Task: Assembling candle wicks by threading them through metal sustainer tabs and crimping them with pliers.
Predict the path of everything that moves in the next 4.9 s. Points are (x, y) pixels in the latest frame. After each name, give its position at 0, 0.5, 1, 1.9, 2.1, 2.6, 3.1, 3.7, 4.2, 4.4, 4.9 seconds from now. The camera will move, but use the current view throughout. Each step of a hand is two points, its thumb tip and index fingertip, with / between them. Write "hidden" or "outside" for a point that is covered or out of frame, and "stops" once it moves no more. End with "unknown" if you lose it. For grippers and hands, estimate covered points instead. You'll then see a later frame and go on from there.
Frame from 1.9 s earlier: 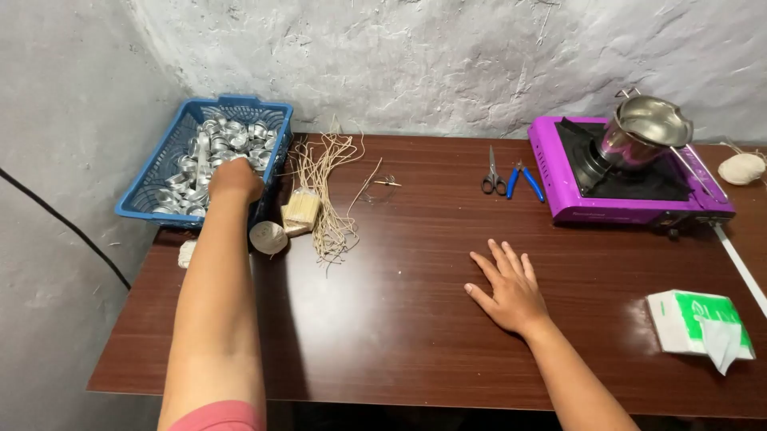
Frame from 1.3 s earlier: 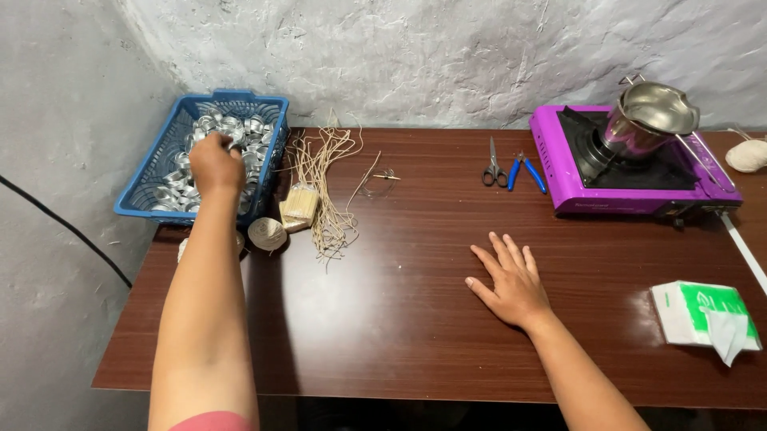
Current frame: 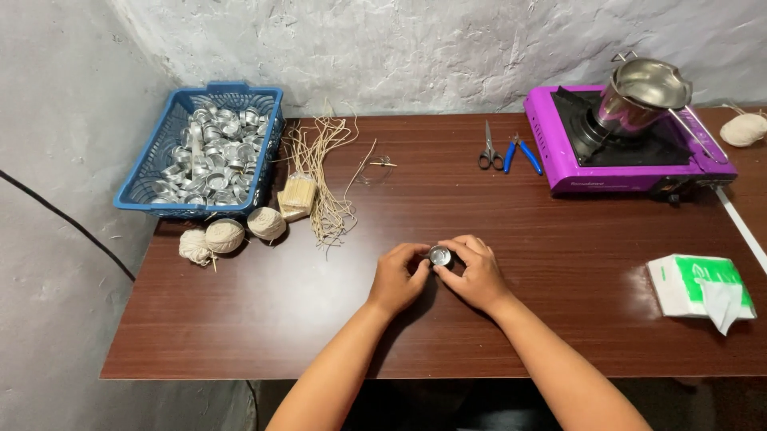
length of beige wick string: (360, 168) (360, 168) (360, 168) (355, 152) (329, 132) (417, 219) (454, 258) (452, 268) (407, 266) (406, 277) (450, 269)
left hand: (426, 259)/(430, 248) (424, 271)/(430, 256) (367, 190)/(365, 182) (347, 169)/(337, 166) (333, 147)/(328, 147) (390, 254)/(393, 252) (437, 299)/(442, 305) (434, 319)/(439, 326) (402, 301)/(408, 300) (410, 307)/(415, 307) (420, 312)/(423, 317)
right hand: (437, 268)/(438, 244) (439, 272)/(439, 243) (433, 273)/(438, 242) (433, 274)/(438, 245) (433, 272)/(437, 243) (452, 258)/(444, 231) (456, 240)/(445, 246) (472, 216)/(465, 217) (461, 230)/(448, 236) (427, 261)/(409, 283) (443, 246)/(434, 258)

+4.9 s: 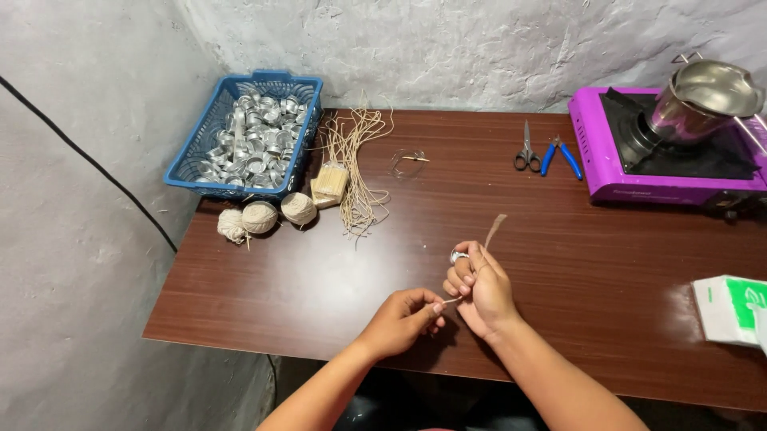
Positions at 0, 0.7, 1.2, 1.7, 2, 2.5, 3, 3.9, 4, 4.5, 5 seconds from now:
length of beige wick string: (476, 263) (495, 262) (484, 249) (489, 248) (492, 248) (497, 248) (488, 254) (479, 262) (470, 260) (464, 252) (453, 256)
open plastic pack of wooden sticks: (331, 180) (383, 212) (421, 236) (430, 254) (431, 255) (400, 242) (382, 236) (372, 242) stops
pair of thin wooden sticks: hidden hidden hidden hidden (446, 249) (465, 236) (456, 242) (435, 238) stops
left hand: (442, 306)/(443, 312) (335, 175)/(327, 172) (413, 255)/(414, 214) (420, 270)/(430, 239) (421, 272)/(431, 242) (395, 259)/(396, 223) (400, 250)/(397, 220) (431, 243)/(443, 246) (431, 242)/(442, 244) (429, 238)/(437, 232) (431, 242)/(443, 238)
right hand: (470, 243)/(460, 253) (518, 234)/(470, 247) (458, 249)/(457, 238) (451, 250)/(445, 244) (450, 254)/(446, 247) (485, 238)/(480, 236) (475, 239)/(470, 240) (472, 249)/(458, 256) (471, 250)/(461, 268) (468, 252)/(462, 264) (456, 254)/(451, 268)

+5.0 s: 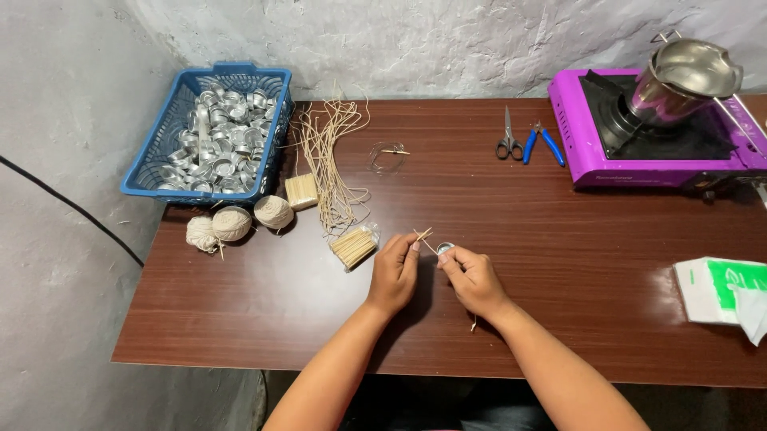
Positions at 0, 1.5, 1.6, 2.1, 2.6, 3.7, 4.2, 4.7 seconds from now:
length of beige wick string: (439, 255) (481, 315) (475, 314) (470, 310) (468, 298) (470, 303) (473, 304) (476, 306)
pair of thin wooden sticks: (421, 237) (432, 242) (433, 243) (437, 244) (437, 243) (439, 246) (437, 251) (434, 249)
left hand: (416, 243)/(427, 238) (426, 249)/(434, 240) (428, 251)/(434, 243) (430, 252)/(436, 242) (428, 253)/(436, 239) (430, 253)/(438, 242) (433, 253)/(437, 257) (427, 251)/(428, 258)
right hand: (441, 252)/(437, 268) (445, 255)/(438, 249) (444, 255)/(438, 248) (441, 242)/(433, 233) (450, 237)/(438, 235) (442, 245)/(438, 239) (442, 247)/(437, 243) (461, 245)/(443, 238)

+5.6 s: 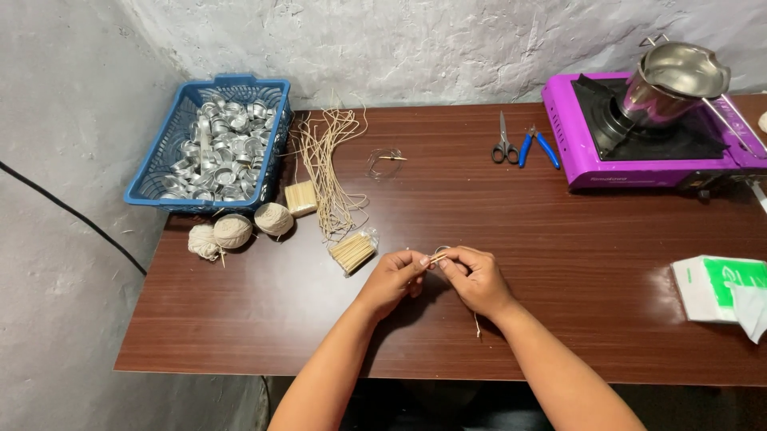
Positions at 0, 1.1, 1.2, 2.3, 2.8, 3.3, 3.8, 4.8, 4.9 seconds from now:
length of beige wick string: (476, 317) (471, 316) (469, 315) (461, 309) (461, 310) (458, 310) (460, 311) (454, 294) (453, 296)
right hand: (441, 260)/(433, 259) (431, 260)/(428, 257) (431, 261)/(427, 258) (434, 257)/(431, 253) (431, 260)/(428, 258) (428, 270)/(429, 267) (429, 270)/(429, 267) (406, 140)/(402, 126) (397, 142)/(392, 133)

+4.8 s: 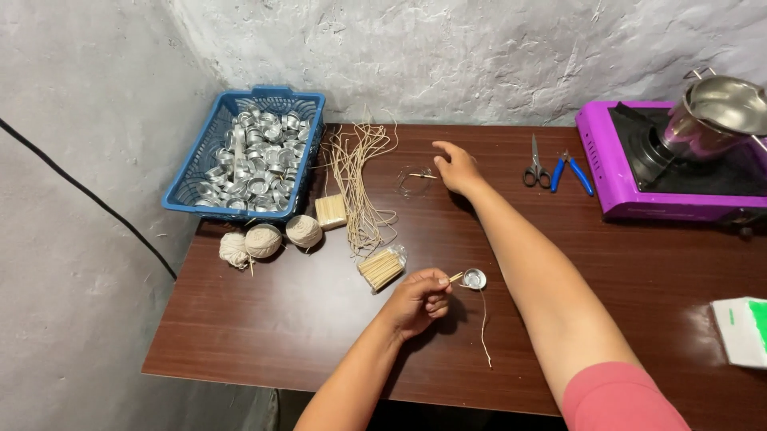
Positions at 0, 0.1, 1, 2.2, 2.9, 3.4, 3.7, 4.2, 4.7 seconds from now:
pair of thin wooden sticks: (454, 278) (454, 279) (458, 279) (466, 290) (468, 292) (471, 293) (470, 294) (464, 283) (465, 286)
short wooden stick with wire tie: (423, 176) (423, 176) (490, 229) (493, 338) (489, 339) stops
left hand: (447, 282)/(449, 288) (446, 282)/(448, 289) (449, 285)/(451, 290) (464, 292)/(463, 299) (467, 294)/(469, 299) (470, 295)/(473, 301) (469, 296)/(471, 300) (463, 287)/(466, 291) (466, 287)/(470, 294)
right hand: (436, 158)/(433, 144) (428, 160)/(423, 150) (486, 200)/(482, 192) (467, 296)/(465, 293) (472, 295)/(472, 296) (473, 300)/(475, 300) (475, 300)/(475, 299) (492, 284)/(477, 297) (478, 292)/(476, 319)

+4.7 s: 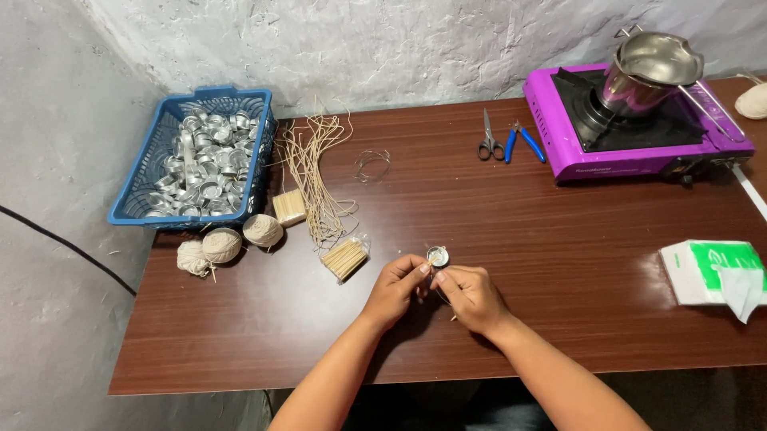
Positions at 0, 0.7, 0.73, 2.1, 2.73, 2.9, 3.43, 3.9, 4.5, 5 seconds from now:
length of beige wick string: (437, 293) (425, 296) (425, 296) (422, 306) (405, 319) (400, 323) (391, 331) (397, 327) (399, 325) (419, 292)
pair of thin wooden sticks: (429, 263) (427, 254) (427, 254) (432, 269) (436, 268) (435, 270) (433, 278) (431, 272) (427, 268) (427, 266)
short wooden stick with wire tie: (455, 316) (452, 296) (453, 294) (471, 328) (459, 312) (458, 311) (439, 292) (437, 285) (432, 279) (430, 281)
left hand: (430, 264)/(435, 271) (422, 261)/(428, 267) (422, 262)/(428, 267) (432, 268)/(432, 277) (431, 272)/(434, 281) (431, 272)/(433, 281) (429, 279)/(429, 285) (424, 275)/(426, 284) (423, 271)/(422, 278) (423, 270)/(423, 278)
right hand: (439, 267)/(440, 294) (449, 261)/(432, 251) (450, 262)/(434, 257) (443, 278)/(430, 266) (441, 273)/(436, 270) (442, 274)/(437, 271) (441, 281)/(435, 276) stops

